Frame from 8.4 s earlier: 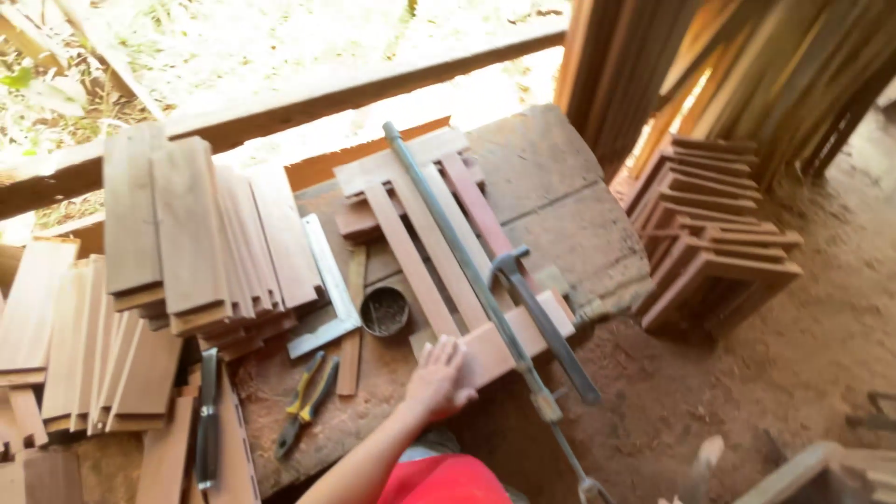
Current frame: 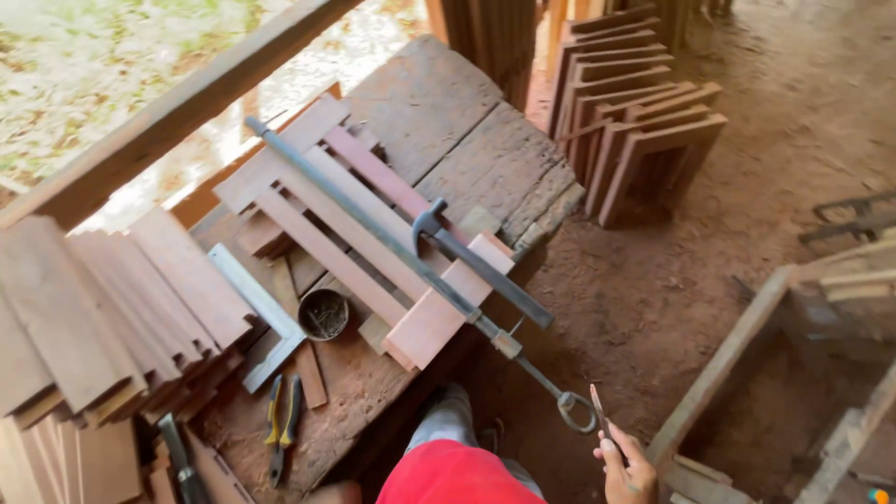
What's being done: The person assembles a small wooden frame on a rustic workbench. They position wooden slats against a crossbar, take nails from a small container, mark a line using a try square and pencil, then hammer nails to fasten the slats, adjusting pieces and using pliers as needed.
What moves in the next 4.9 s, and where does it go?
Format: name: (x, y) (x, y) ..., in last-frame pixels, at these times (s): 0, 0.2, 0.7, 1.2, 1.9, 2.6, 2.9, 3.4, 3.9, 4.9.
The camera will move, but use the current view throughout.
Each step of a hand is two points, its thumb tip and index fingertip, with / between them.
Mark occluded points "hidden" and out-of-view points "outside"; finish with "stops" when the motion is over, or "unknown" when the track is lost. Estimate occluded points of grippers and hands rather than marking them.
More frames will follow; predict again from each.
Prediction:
thin steel blade knife: (602, 420) (582, 368) (491, 241) (396, 130) (400, 124) (413, 129) (417, 126) (416, 126) (409, 133) (414, 139)
right hand: (606, 448)/(605, 428) (590, 396)/(587, 378) (491, 246)/(482, 231) (374, 143)/(365, 140) (374, 145)/(368, 146) (386, 147)/(382, 149) (388, 142)/(384, 144) (387, 141)/(382, 143) (377, 148)/(372, 151) (388, 152)/(379, 152)

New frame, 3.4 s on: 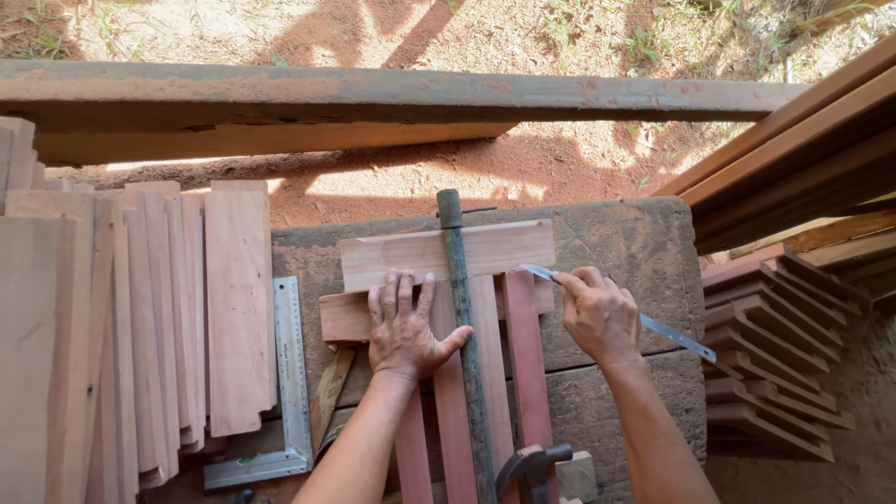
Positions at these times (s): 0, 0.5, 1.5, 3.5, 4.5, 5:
thin steel blade knife: (613, 309) (603, 320) (597, 317) hidden outside hidden
left hand: (470, 332)/(431, 278) (470, 332)/(431, 278) (469, 332)/(430, 278) outside outside outside

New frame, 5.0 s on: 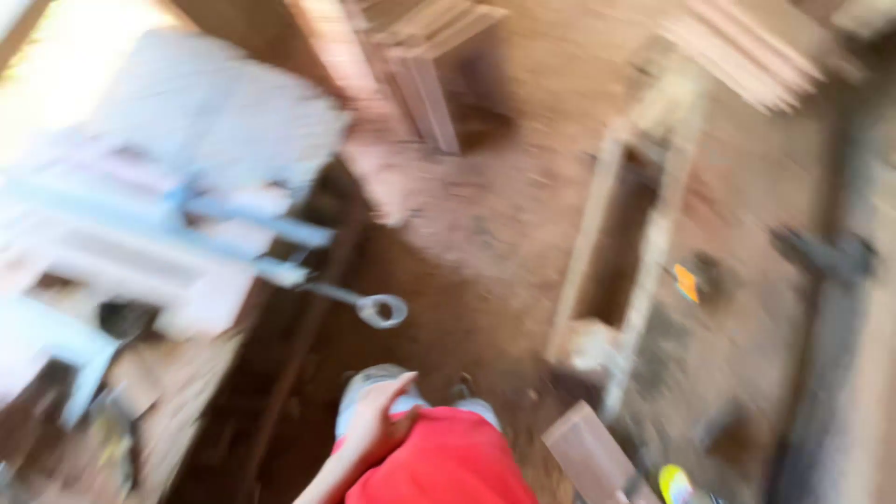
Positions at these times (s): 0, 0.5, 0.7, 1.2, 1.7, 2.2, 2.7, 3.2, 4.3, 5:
yellow and black pliers: (115, 441) (115, 441) (115, 441) (115, 441) (142, 434) (190, 411) (240, 300) (261, 282) (142, 339) (115, 337)
left hand: (416, 413)/(413, 377) (271, 465)/(251, 441) (180, 492)/(157, 477) outside/(68, 490) (156, 445)/(116, 460) (182, 429)/(145, 420) (97, 362)/(102, 366) (113, 336)/(124, 338) outside outside
right hand: (591, 472)/(604, 470) (451, 336)/(457, 326) (346, 355)/(344, 343) (290, 329)/(282, 314) (247, 310)/(235, 300) (208, 420)/(125, 389) (248, 332)/(227, 304) (264, 310)/(250, 290) (142, 375)/(126, 361) (110, 379)/(99, 366)

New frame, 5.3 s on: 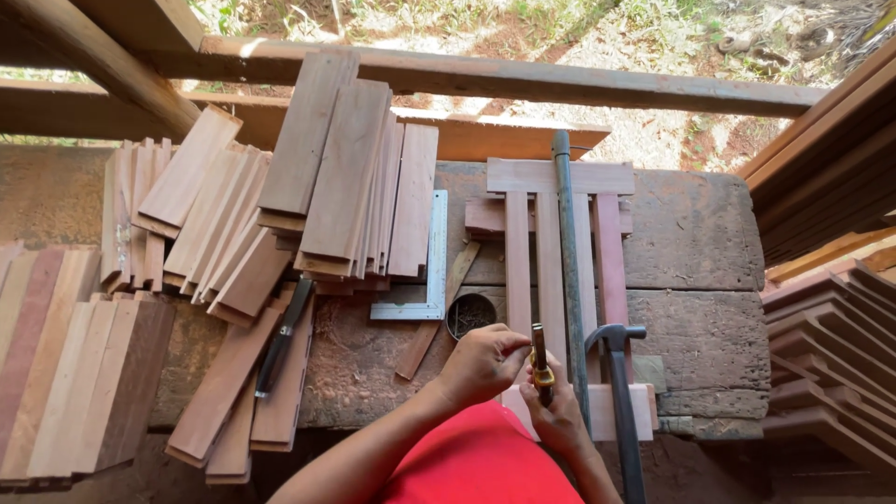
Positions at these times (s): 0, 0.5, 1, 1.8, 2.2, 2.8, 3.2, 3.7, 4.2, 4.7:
yellow and black pliers: (540, 371) (559, 386) (562, 389) (567, 404) (565, 404) (516, 380) (487, 379) (410, 399) (389, 358) (384, 356)
claw hammer with black handle: (622, 407) (622, 407) (622, 407) (622, 407) (622, 407) (622, 407) (622, 407) (622, 407) (622, 407) (626, 381)
small nail: (533, 344) (550, 360) hidden hidden hidden hidden hidden hidden hidden hidden
left hand: (525, 351)/(532, 347) (535, 370)/(543, 358) (545, 401)/(542, 398) (558, 423)/(557, 415) (557, 426)/(554, 417) (515, 376)/(518, 359) (476, 364)/(477, 352) (390, 390)/(398, 415) (352, 409)/(368, 420) (414, 349)/(424, 350)
right hand: (525, 387)/(534, 352) (530, 402)/(556, 357) (537, 395)/(561, 359) (539, 393)/(568, 370) (539, 393)/(566, 371) (512, 405)/(520, 360) (481, 395)/(492, 364) (425, 413)/(443, 396) (416, 392)/(416, 345) (579, 381)/(606, 369)

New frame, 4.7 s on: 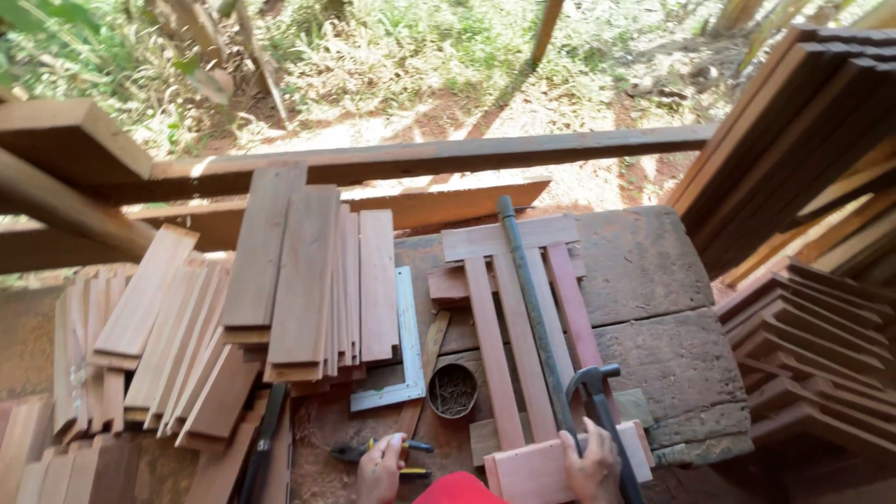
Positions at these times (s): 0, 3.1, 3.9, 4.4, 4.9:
claw hammer with black handle: (606, 430) (554, 352) (492, 287) (500, 287) (576, 333)
left hand: (394, 442)/(405, 440) (468, 261)/(470, 267) (471, 266)/(472, 266) (469, 267)/(471, 268) (444, 318)/(431, 271)
right hand: (564, 438)/(587, 419) (562, 425)/(567, 424) (510, 343)/(525, 331) (514, 347)/(525, 335) (563, 391)/(575, 376)

